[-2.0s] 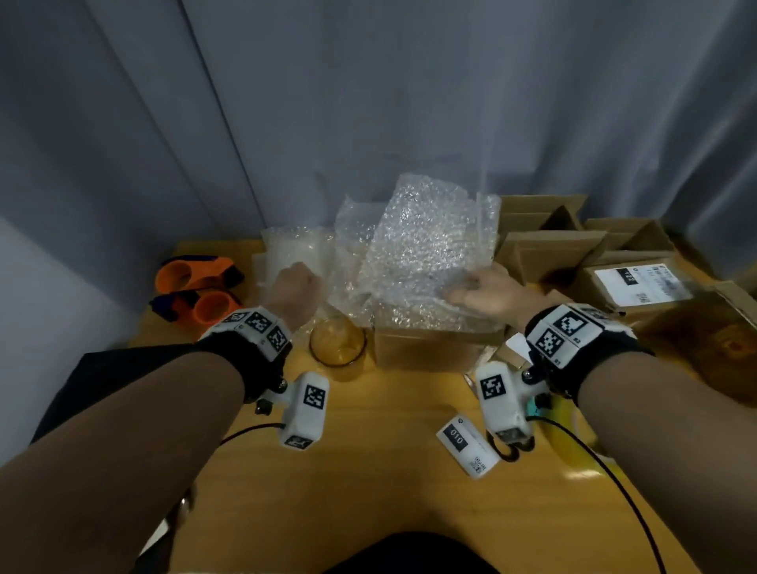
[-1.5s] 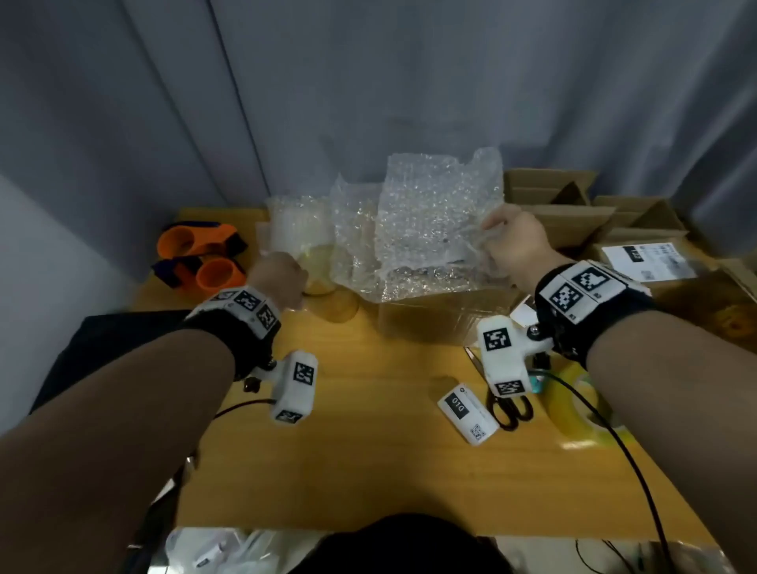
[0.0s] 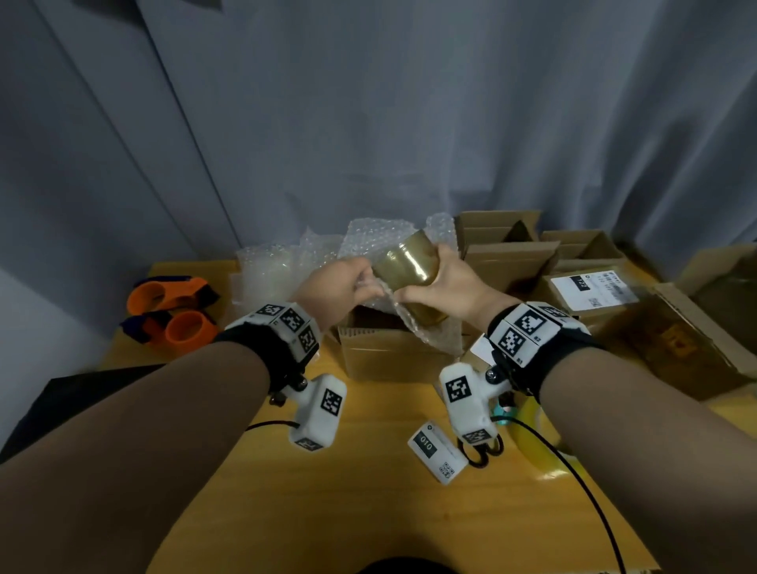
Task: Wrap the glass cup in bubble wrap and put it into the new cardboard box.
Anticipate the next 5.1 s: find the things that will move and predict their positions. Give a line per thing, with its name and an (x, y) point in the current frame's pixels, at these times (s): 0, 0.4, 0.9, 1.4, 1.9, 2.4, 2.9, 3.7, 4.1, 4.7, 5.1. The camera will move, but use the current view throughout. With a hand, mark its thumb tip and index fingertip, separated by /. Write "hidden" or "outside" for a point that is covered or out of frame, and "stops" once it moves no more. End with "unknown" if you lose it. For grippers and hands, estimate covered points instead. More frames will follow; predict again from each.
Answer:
bubble wrap sheet: (384, 249) (382, 247) (371, 248) (373, 231) (353, 284) (371, 313) (377, 314) (388, 305) (394, 304) (391, 303) (398, 308)
amber glass cup: (412, 270) (412, 258) (411, 255) (411, 267) (412, 280) (379, 320) (391, 324) hidden hidden hidden hidden
left hand: (384, 286)/(368, 289) (393, 266)/(373, 273) (367, 294)/(362, 284) (365, 309)/(344, 343) (365, 381)/(351, 316) (367, 364)/(354, 284) (372, 364)/(368, 313) (366, 356)/(374, 337) (363, 388)/(386, 331) (372, 381)/(378, 317) (376, 385)/(390, 310)
right hand: (393, 299)/(416, 252) (391, 286)/(424, 233) (396, 279)/(431, 238) (380, 244)/(403, 251) (409, 321)/(422, 240) (395, 352)/(387, 288) (407, 325)/(407, 311) (399, 344)/(404, 319) (401, 341)/(419, 307) (401, 337)/(410, 293) (412, 343)/(418, 304)

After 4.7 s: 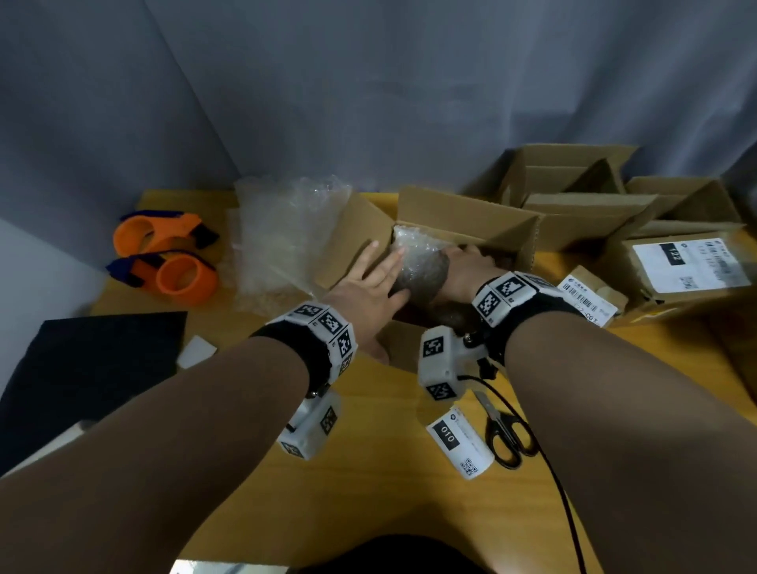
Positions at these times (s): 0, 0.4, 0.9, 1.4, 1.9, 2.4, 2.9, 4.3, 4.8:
bubble wrap sheet: (419, 263) (427, 269) (420, 298) (407, 295) (420, 297) stops
bubble wrap sheet: (287, 240) (287, 240) (287, 240) (287, 240) (286, 243) (288, 235) (325, 128) (439, 130) (404, 138)
plain cardboard box: (426, 290) (426, 290) (426, 290) (426, 290) (428, 301) (430, 293) (434, 313) stops
left hand: (389, 362)/(402, 282) (393, 366)/(418, 276) (409, 375)/(428, 287) (387, 274)/(382, 243) (297, 298)/(308, 257) (270, 188)/(274, 191) outside (343, 61)/(329, 41) (335, 50)/(311, 51)
right hand: (427, 308)/(443, 251) (440, 315)/(452, 265) (438, 314)/(436, 279) (419, 283)/(421, 269) (390, 234)/(386, 241) (396, 223)/(391, 224) (328, 28)/outside (629, 117)/(588, 83) (457, 191)/(493, 122)

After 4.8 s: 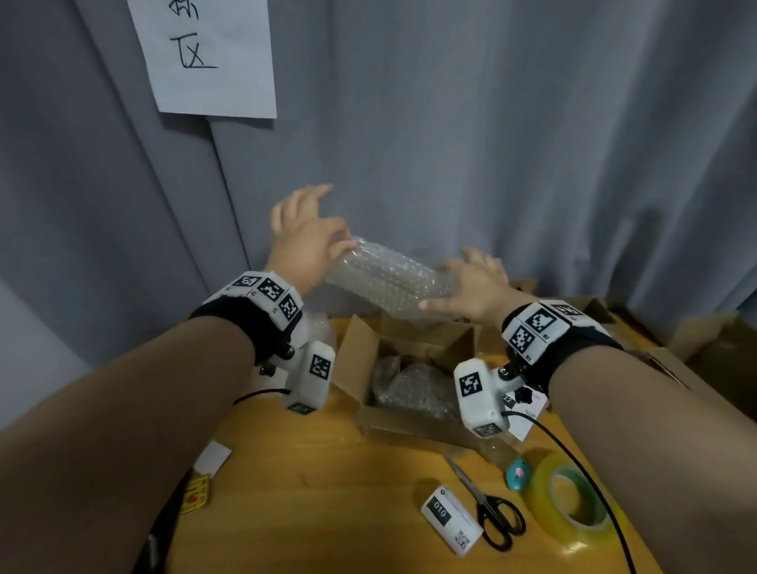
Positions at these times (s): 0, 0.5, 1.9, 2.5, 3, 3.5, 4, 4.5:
bubble wrap sheet: (388, 278) (409, 288) (415, 382) (414, 380) (404, 376) (405, 377) (407, 381) (412, 379)
left hand: (353, 241)/(341, 240) (388, 260)/(372, 248) (393, 421)/(409, 332) (401, 450)/(425, 384) (414, 442)/(413, 373) (410, 402)/(397, 411) (401, 452)/(392, 375) (406, 440)/(391, 370)
right hand: (420, 304)/(436, 269) (431, 236)/(421, 251) (451, 371)/(452, 353) (421, 409)/(428, 379) (425, 396)/(429, 381) (427, 393)/(429, 399) (430, 427)/(430, 401) (429, 407)/(429, 384)

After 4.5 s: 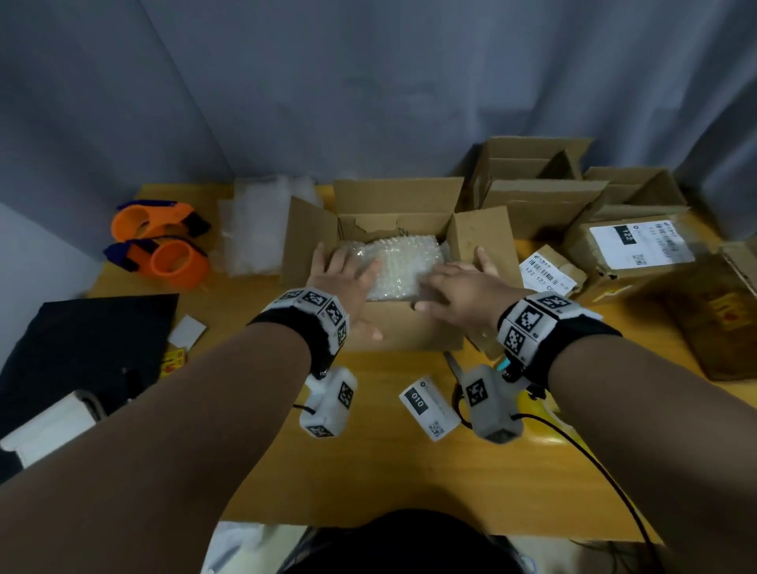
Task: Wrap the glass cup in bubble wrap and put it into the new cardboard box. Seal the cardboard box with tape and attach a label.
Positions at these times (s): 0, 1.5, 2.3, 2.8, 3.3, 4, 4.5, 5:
bubble wrap sheet: (400, 266) (399, 242) hidden hidden hidden hidden hidden hidden
plain cardboard box: (400, 278) (399, 260) (396, 266) stops
yellow tape roll: (546, 420) (546, 420) (546, 420) (546, 420) (546, 420) (564, 401) (559, 193) (488, 147)
left hand: (387, 332)/(377, 253) (378, 281)/(360, 186) (404, 308)/(385, 244) (410, 304)/(377, 234) (452, 274)/(447, 229) (501, 306)/(506, 286) (500, 192)/(484, 179) (453, 171)/(425, 144)
right hand: (416, 299)/(422, 272) (430, 280)/(436, 186) (401, 288)/(401, 244) (403, 281)/(417, 236) (555, 276)/(553, 257) (580, 380)/(580, 359) (565, 204)/(557, 213) (475, 172)/(451, 189)

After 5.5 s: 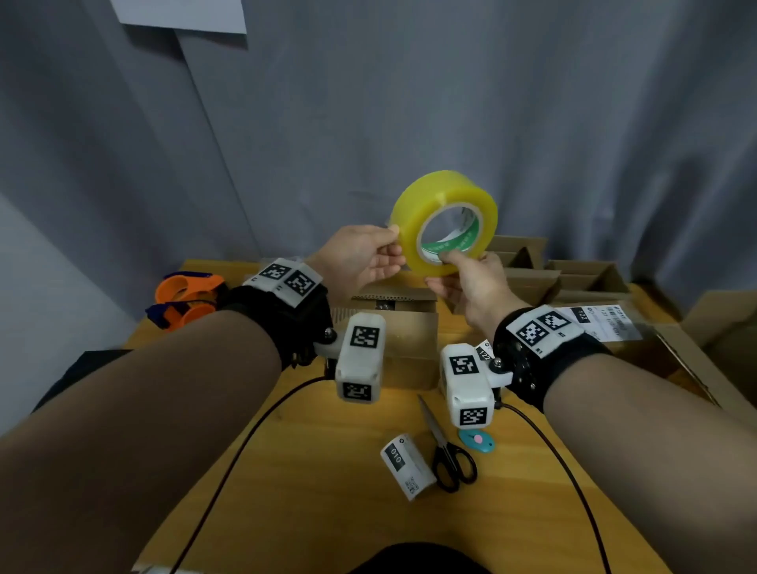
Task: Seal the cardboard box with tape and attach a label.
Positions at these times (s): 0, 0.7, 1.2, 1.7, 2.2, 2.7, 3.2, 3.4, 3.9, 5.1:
yellow tape roll: (445, 222) (407, 264) (384, 286) (380, 287) (395, 292) (383, 298) (374, 298) (374, 298) (381, 293) (328, 285)
left hand: (400, 224)/(400, 238) (358, 255)/(361, 266) (338, 279)/(340, 286) (342, 296)/(340, 293) (327, 281)/(316, 296) (328, 303)/(311, 314) (329, 305)/(311, 321) (329, 311)/(308, 325) (332, 306)/(313, 313) (313, 320)/(314, 294)
right hand: (438, 253)/(454, 253) (417, 274)/(405, 226) (386, 285)/(376, 259) (369, 271)/(390, 262) (377, 276)/(403, 284) (360, 278)/(377, 272) (348, 276)/(370, 277) (344, 278)/(366, 276) (359, 272)/(370, 269) (328, 248)/(347, 278)

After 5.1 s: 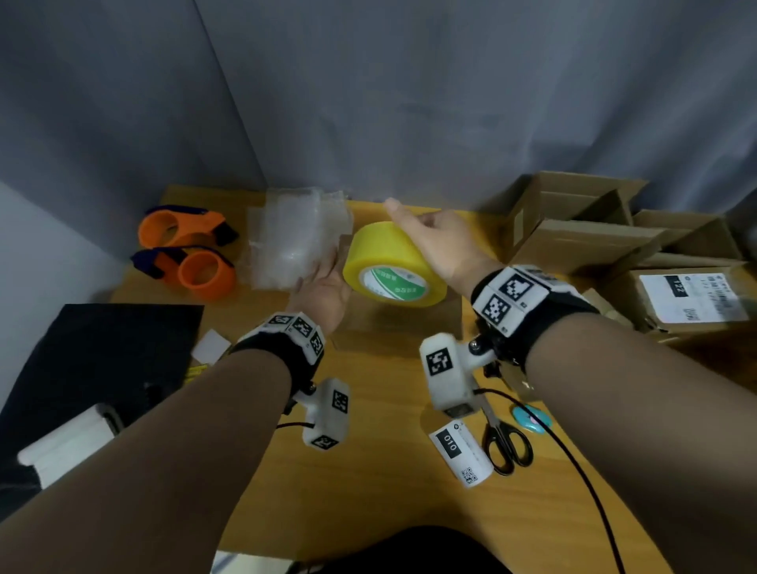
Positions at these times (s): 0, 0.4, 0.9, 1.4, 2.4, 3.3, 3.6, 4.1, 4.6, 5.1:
plain cardboard box: (400, 308) (400, 308) (405, 296) (419, 297) (461, 275) (442, 261) (442, 261) (441, 258) (444, 246) (444, 254)
yellow tape roll: (395, 264) (468, 273) (460, 275) (517, 303) (529, 304) (469, 349) (453, 357) (445, 353) (440, 347) (439, 347)
left hand: (347, 281)/(346, 246) (353, 275)/(344, 245) (422, 342)/(391, 259) (416, 349)/(391, 258) (434, 324)/(465, 274) (426, 283)/(436, 251) (436, 271)/(436, 250) (436, 276)/(441, 239) (439, 290)/(438, 246) (442, 255)/(435, 249)
right hand: (384, 200)/(404, 240) (421, 229)/(467, 250) (408, 239)/(452, 247) (456, 276)/(508, 273) (482, 286)/(525, 272) (466, 291)/(472, 323) (451, 299)/(458, 327) (429, 311)/(428, 334) (429, 326)/(439, 334) (433, 327)/(438, 338)

